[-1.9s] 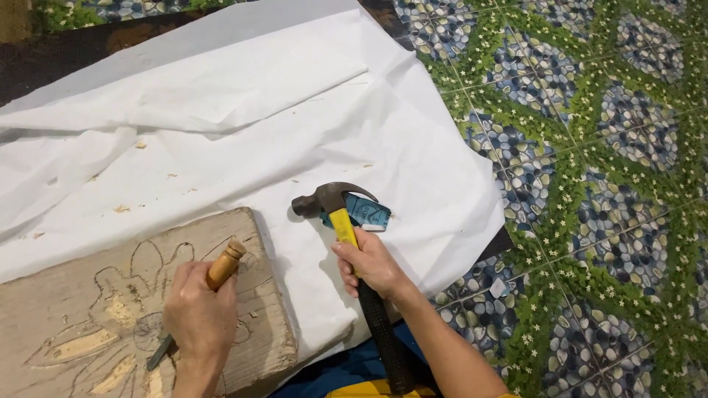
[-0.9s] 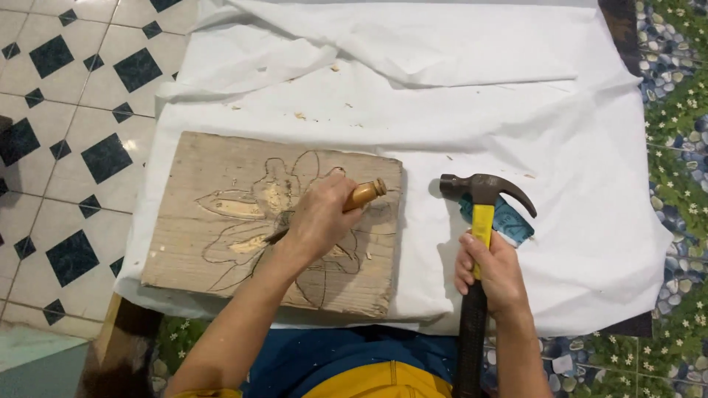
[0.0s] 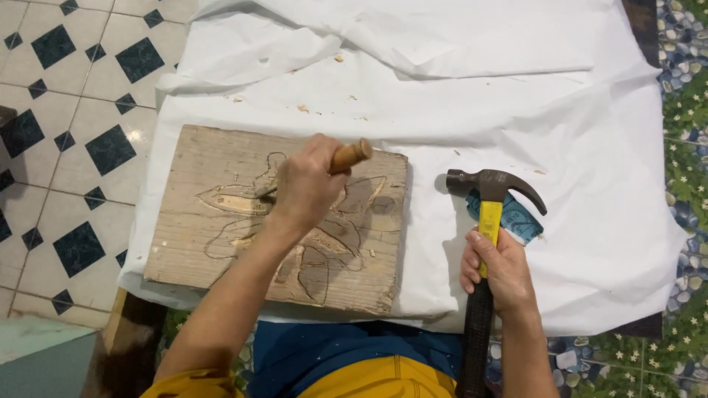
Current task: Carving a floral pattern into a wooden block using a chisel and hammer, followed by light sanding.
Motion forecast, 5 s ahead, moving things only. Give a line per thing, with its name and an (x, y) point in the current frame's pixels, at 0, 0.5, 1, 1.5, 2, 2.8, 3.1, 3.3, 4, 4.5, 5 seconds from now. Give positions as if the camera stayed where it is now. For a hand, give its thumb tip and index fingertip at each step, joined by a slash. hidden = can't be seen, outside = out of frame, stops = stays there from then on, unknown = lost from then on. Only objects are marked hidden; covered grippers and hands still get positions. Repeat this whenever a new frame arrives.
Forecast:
wood-handled chisel: (315, 174) (332, 206) (327, 203) (337, 205) (311, 133) (302, 177) (330, 174) (310, 138) (296, 124) stops
yellow and black claw hammer: (483, 274) (481, 275) (482, 276) (483, 277) (486, 279) (499, 275) (540, 189) (556, 176) (539, 147) stops
blue sandpaper piece: (511, 217) (511, 217) (511, 217) (511, 217) (511, 217) (511, 217) (511, 217) (511, 217) (493, 181) (398, 191) (406, 195)
left hand: (350, 174)/(346, 163) (364, 214)/(361, 204) (355, 209)/(361, 195) (365, 200)/(363, 199) (358, 120)/(343, 121) (336, 168)/(327, 157) (369, 176)/(362, 153) (349, 134)/(346, 108) (231, 153)/(201, 134) (375, 133)/(368, 125) (381, 131)/(374, 131)
right hand: (474, 230)/(470, 234) (471, 232)/(466, 236) (471, 231)/(467, 235) (472, 232)/(469, 236) (473, 233)/(469, 237) (489, 231)/(480, 232) (507, 166)/(522, 160) (507, 146)/(524, 135) (484, 195)/(477, 171) (390, 192)/(369, 179) (381, 196)/(373, 187)

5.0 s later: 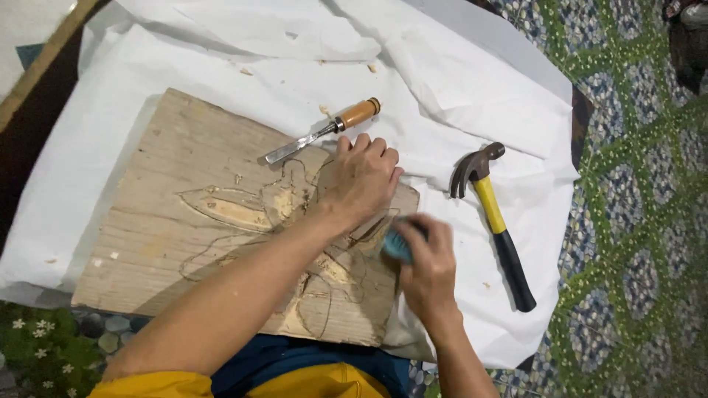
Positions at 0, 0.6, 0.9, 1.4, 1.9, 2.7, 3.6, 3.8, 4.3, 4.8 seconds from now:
blue sandpaper piece: (400, 243) (405, 234) (386, 275) (386, 287) (431, 227) (422, 238) (409, 240) (375, 270) (409, 243) (425, 249)
left hand: (400, 167)/(391, 162) (404, 165)/(395, 164) (404, 168)/(396, 168) (401, 165)/(394, 165) (400, 166)/(393, 166) (397, 165)/(390, 166) (392, 157)/(391, 155) (321, 178)/(321, 171) (296, 333)/(296, 319) (301, 309)/(295, 308)
right hand: (389, 247)/(383, 233) (417, 231)/(394, 220) (400, 257)/(378, 247) (386, 260)/(366, 257) (427, 223)/(409, 210) (415, 238)/(395, 225) (418, 253)/(392, 236) (400, 281)/(366, 259) (415, 257)/(399, 244) (426, 257)/(408, 248)

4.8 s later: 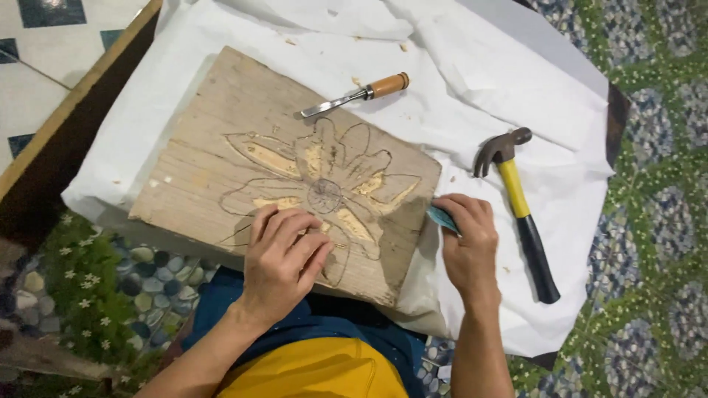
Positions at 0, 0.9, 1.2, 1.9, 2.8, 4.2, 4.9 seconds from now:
blue sandpaper piece: (445, 219) (413, 231) (388, 235) (380, 206) (417, 210) (411, 211) (427, 198)
left hand: (332, 242)/(327, 240) (332, 231)/(328, 228) (333, 229)/(328, 227) (335, 223)/(331, 224) (333, 222)/(328, 223) stops
right hand: (447, 213)/(430, 201) (397, 227)/(395, 210) (393, 225)/(376, 207) (387, 194)/(367, 186) (424, 214)/(398, 193) (415, 204)/(397, 193) (423, 204)/(416, 180)

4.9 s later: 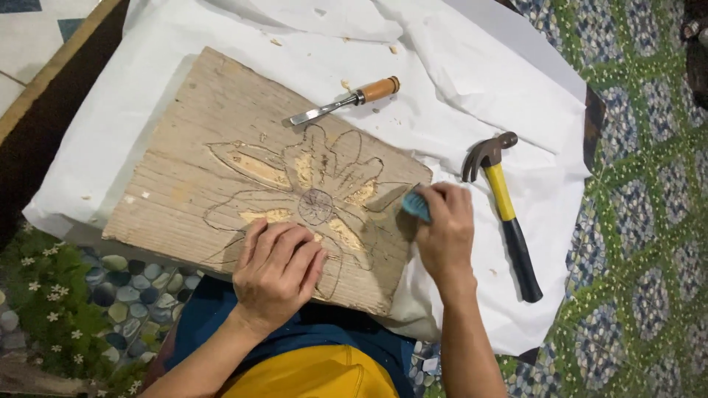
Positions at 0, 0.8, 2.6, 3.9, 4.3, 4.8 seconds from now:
blue sandpaper piece: (417, 206) (478, 227) (470, 217) stops
wooden block with flower carving: (271, 186) (271, 186) (271, 186) (303, 193) stops
white cloth sheet: (335, 161) (335, 161) (335, 161) (335, 161) (335, 161) (394, 141)
left hand: (320, 245)/(315, 242) (415, 234)/(418, 207) (280, 76)/(275, 48) (230, 112)/(177, 94) (259, 67)/(220, 30) outside
right hand: (415, 218)/(409, 194) (452, 227)/(490, 206) (674, 290)/(679, 240) (425, 238)/(436, 220) (484, 224)/(492, 215) (535, 175)/(535, 179)

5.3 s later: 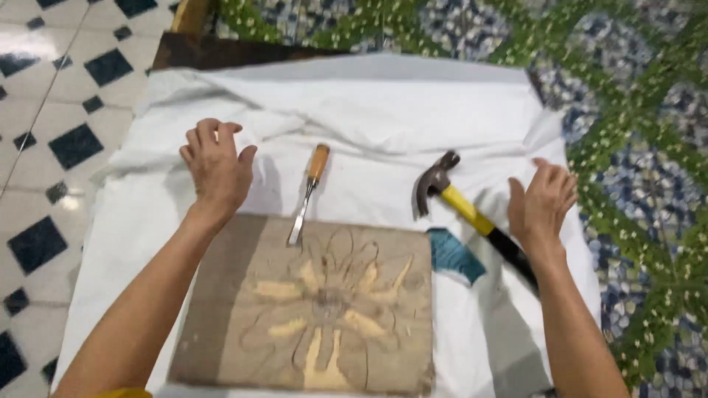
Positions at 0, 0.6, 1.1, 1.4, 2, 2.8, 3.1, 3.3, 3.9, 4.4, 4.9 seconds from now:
wood-handled chisel: (309, 192) (309, 192) (309, 192) (312, 189) (363, 196) (393, 228) (391, 219) (386, 243) (399, 229) (392, 233) (382, 234)
yellow and black claw hammer: (488, 229) (488, 229) (488, 229) (491, 228) (489, 225) (487, 223) (480, 222) (480, 242) (506, 230) (514, 374) (523, 388)
wooden block with flower carving: (308, 303) (307, 308) (294, 329) stops
left hand: (252, 148)/(238, 131) (220, 279)/(189, 269) (219, 273)/(186, 259) (311, 197)/(299, 181) (383, 184)/(375, 157) (391, 207)/(406, 195) (394, 201)/(405, 196) (407, 225)/(410, 211) (411, 217)/(409, 211) (409, 227)/(412, 208) (397, 227)/(398, 207)
right hand: (508, 183)/(534, 162) (416, 301)/(422, 299) (429, 307)/(426, 304) (460, 214)/(472, 202) (453, 206)/(467, 202) (451, 205)/(466, 201) (454, 203)/(463, 204) (448, 222)/(456, 219) (475, 205)/(487, 204) (502, 343)/(500, 345) (513, 357)/(509, 356)

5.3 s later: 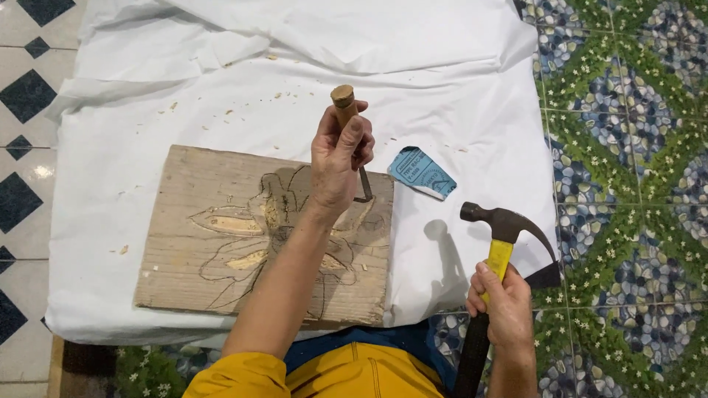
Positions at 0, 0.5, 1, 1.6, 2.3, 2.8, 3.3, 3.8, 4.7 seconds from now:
wood-handled chisel: (354, 145) (355, 145) (209, 299) (218, 344) (202, 324) (226, 273) (84, 228) (62, 199) (64, 216)
yellow and black claw hammer: (488, 293) (485, 292) (452, 238) (393, 202) (431, 247) (427, 249) (458, 161) (412, 159) (412, 159)
wooden block with flower carving: (269, 234) (269, 234) (269, 234) (272, 252) (261, 242) (300, 232) (290, 220) stops
white cloth sheet: (304, 155) (304, 155) (304, 155) (304, 155) (304, 155) (304, 155) (304, 155) (304, 155) (289, 177)
left hand: (358, 122)/(364, 105) (362, 124)/(365, 106) (239, 292)/(233, 304) (242, 330)/(239, 332) (231, 318)/(216, 325) (251, 269)/(224, 274) (109, 216)/(89, 208) (84, 188)/(50, 182) (81, 215)/(63, 216)
right hand: (482, 267)/(480, 266) (477, 267)/(474, 266) (433, 222)/(426, 202) (374, 193)/(366, 178) (405, 228)/(392, 209) (405, 226)/(400, 216) (412, 135)/(420, 135) (443, 56)/(497, 35) (491, 79)/(514, 75)

